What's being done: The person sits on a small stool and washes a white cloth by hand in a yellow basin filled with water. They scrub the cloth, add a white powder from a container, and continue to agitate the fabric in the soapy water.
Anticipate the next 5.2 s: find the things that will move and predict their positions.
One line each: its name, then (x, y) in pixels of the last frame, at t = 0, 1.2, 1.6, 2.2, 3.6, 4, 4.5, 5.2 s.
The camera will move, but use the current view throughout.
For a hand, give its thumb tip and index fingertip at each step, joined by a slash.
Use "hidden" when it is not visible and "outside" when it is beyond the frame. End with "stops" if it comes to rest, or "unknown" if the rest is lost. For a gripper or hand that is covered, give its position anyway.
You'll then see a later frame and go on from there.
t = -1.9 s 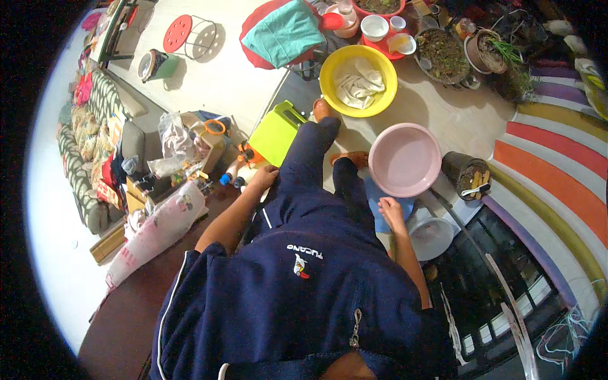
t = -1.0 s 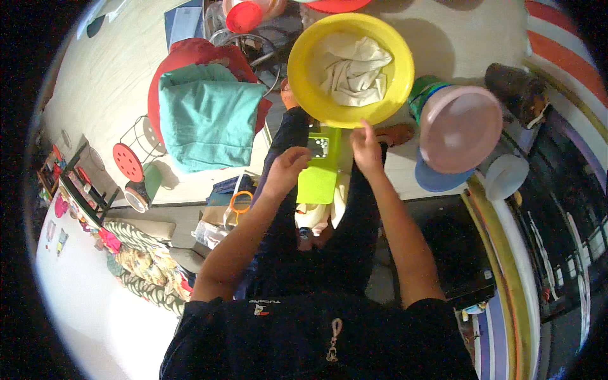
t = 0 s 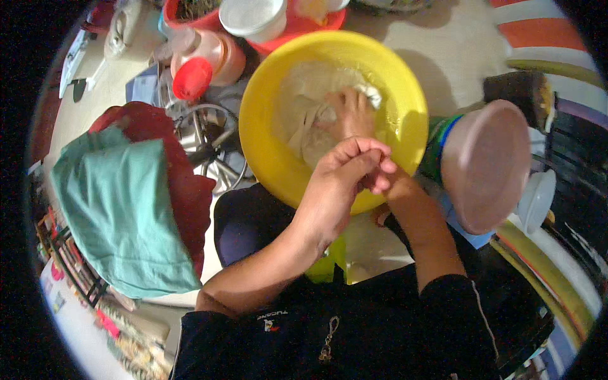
white cloth: (321, 106) (335, 106) (344, 105) (342, 104) (345, 103) (345, 101) (338, 109) (377, 118)
yellow plastic basin: (333, 119) (344, 109) (350, 107) (337, 122) stops
red swivel stool draped with teal cloth: (135, 198) (135, 198) (135, 198) (135, 198) (114, 249) (104, 236) stops
left hand: (373, 151)/(386, 152) (286, 136)/(270, 127) (295, 131)/(281, 122) (158, 268)/(166, 244) (132, 270)/(129, 256) (117, 265)/(120, 252) (163, 300)/(160, 285) (315, 124)/(316, 113)
right hand: (323, 125)/(332, 95) (344, 152)/(368, 119) (362, 142)/(373, 125) (358, 142)/(370, 127) (354, 150)/(373, 125) (371, 131)/(376, 119) (386, 91)/(393, 76) (457, 72)/(459, 53)

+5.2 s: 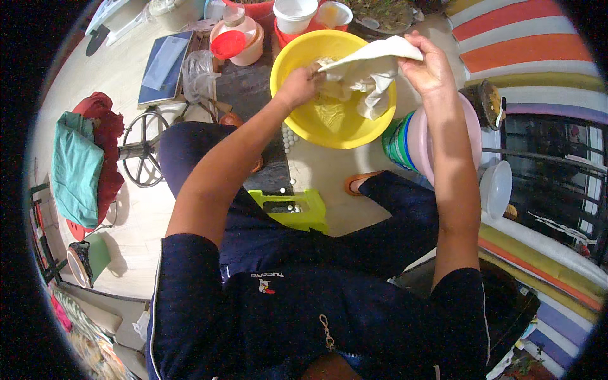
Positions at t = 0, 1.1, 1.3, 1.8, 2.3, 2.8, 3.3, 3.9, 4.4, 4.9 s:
white cloth: (366, 68) (327, 80) (326, 81) (332, 91) (335, 87) (353, 89) (347, 84) (340, 84) (351, 86) (334, 82)
left hand: (323, 76)/(323, 73) (320, 110)/(306, 77) (321, 118)/(309, 78) (324, 87)/(318, 78) (317, 79)/(320, 81) (320, 103)/(308, 71) (306, 83)/(299, 72) (312, 80)/(294, 62) (317, 81)/(293, 59) (326, 99)/(317, 79)
right hand: (408, 34)/(410, 31) (317, 96)/(335, 83) (326, 90)/(338, 83) (348, 74)/(339, 83) (355, 75)/(357, 69) (374, 62)/(364, 69) (388, 58)/(370, 58) (373, 86)/(373, 82) (384, 67)/(372, 70) (357, 55)/(346, 60)

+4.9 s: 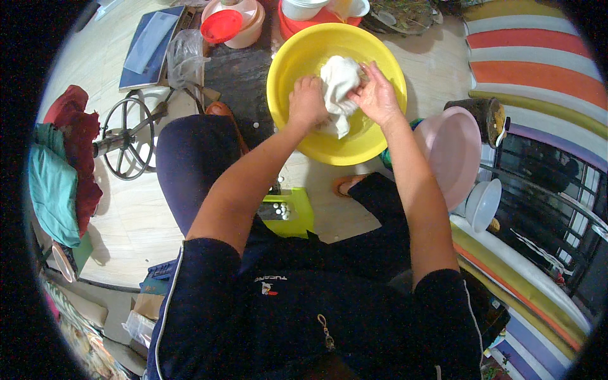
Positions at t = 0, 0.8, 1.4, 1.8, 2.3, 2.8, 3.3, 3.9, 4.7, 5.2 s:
white cloth: (339, 87) (354, 75) (367, 89) (361, 98) (371, 86) (371, 101) (348, 90) (355, 85) (350, 89) (344, 93)
left hand: (327, 104)/(319, 80) (354, 111)/(347, 79) (327, 89)/(332, 83) (358, 77)/(362, 63) (360, 99)/(353, 84) (368, 86)/(376, 48) (344, 42)/(354, 53) (355, 82)/(341, 72) (311, 70)/(313, 72) (269, 66)/(274, 63)
right hand: (372, 63)/(356, 63) (391, 67)/(374, 63) (410, 67)/(385, 57) (393, 73)/(371, 69) (412, 71)/(387, 61) (407, 74)/(381, 65) (392, 86)/(378, 84) (388, 82)/(372, 75) (414, 86)/(406, 83) (433, 110)/(420, 102)

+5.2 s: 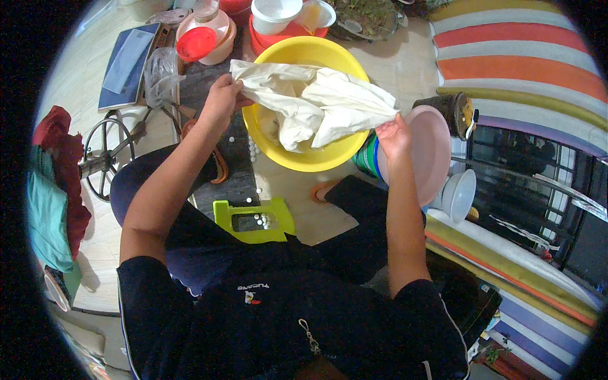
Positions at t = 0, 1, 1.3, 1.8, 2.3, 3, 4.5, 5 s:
white cloth: (313, 103) (298, 103) (301, 109) (329, 117) (351, 97) (323, 99) (316, 104) (326, 107)
left hand: (242, 82)/(247, 79) (286, 155)/(288, 151) (287, 170)/(298, 157) (295, 157)/(306, 129) (307, 141)/(305, 89) (277, 90)/(266, 72) (309, 133)/(311, 105) (290, 110)/(288, 97)
right hand: (399, 111)/(387, 105) (285, 146)/(301, 118) (295, 142)/(309, 116) (364, 124)/(366, 112) (428, 92)/(407, 74) (379, 79)/(367, 78) (342, 103)/(349, 95) (364, 91)/(349, 86)

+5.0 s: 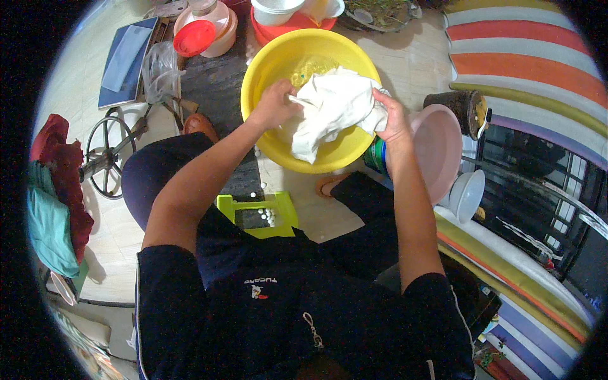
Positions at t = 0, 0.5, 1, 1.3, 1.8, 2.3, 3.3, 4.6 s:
white cloth: (334, 104) (322, 105) (311, 96) (311, 95) (308, 103) (319, 98) (311, 96) (311, 110)
left hand: (296, 107)/(294, 93) (283, 86)/(282, 68) (293, 133)/(305, 93) (289, 130)/(304, 94) (302, 126)/(312, 90) (300, 106)/(289, 71) (299, 142)/(307, 111) (284, 109)/(287, 108)
right hand: (375, 90)/(359, 84) (370, 89)/(383, 91) (309, 114)/(333, 92) (305, 105)/(326, 93) (318, 87)/(333, 86) (323, 103)/(343, 102) (315, 103)/(326, 96) (320, 114)/(337, 102)

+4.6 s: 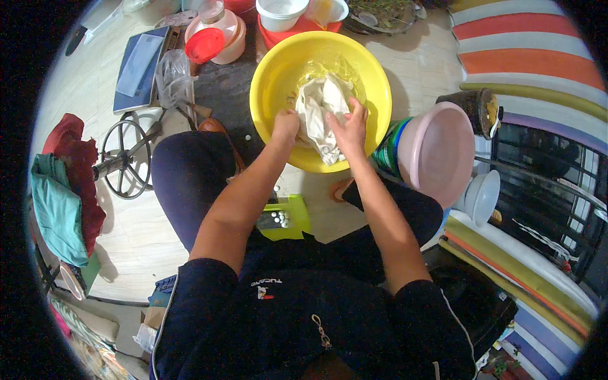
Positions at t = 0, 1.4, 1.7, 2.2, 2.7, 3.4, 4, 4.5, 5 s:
white cloth: (321, 112) (328, 110) (326, 103) (331, 104) (333, 101) (315, 89) (314, 98) (312, 98) (317, 102)
left hand: (295, 112)/(298, 112) (327, 93)/(325, 88) (300, 89)/(303, 91) (291, 98)/(295, 91) (325, 112)/(318, 92) (295, 90)/(296, 80) (295, 112)/(295, 102) (287, 116)/(293, 89) (281, 112)/(281, 87)
right hand: (329, 115)/(346, 103) (338, 100)/(326, 97) (362, 96)/(348, 91) (370, 102)/(361, 89) (352, 90)/(343, 78) (344, 90)/(343, 83) (347, 84)/(335, 89) (323, 108)/(338, 102) (348, 112)/(354, 111)

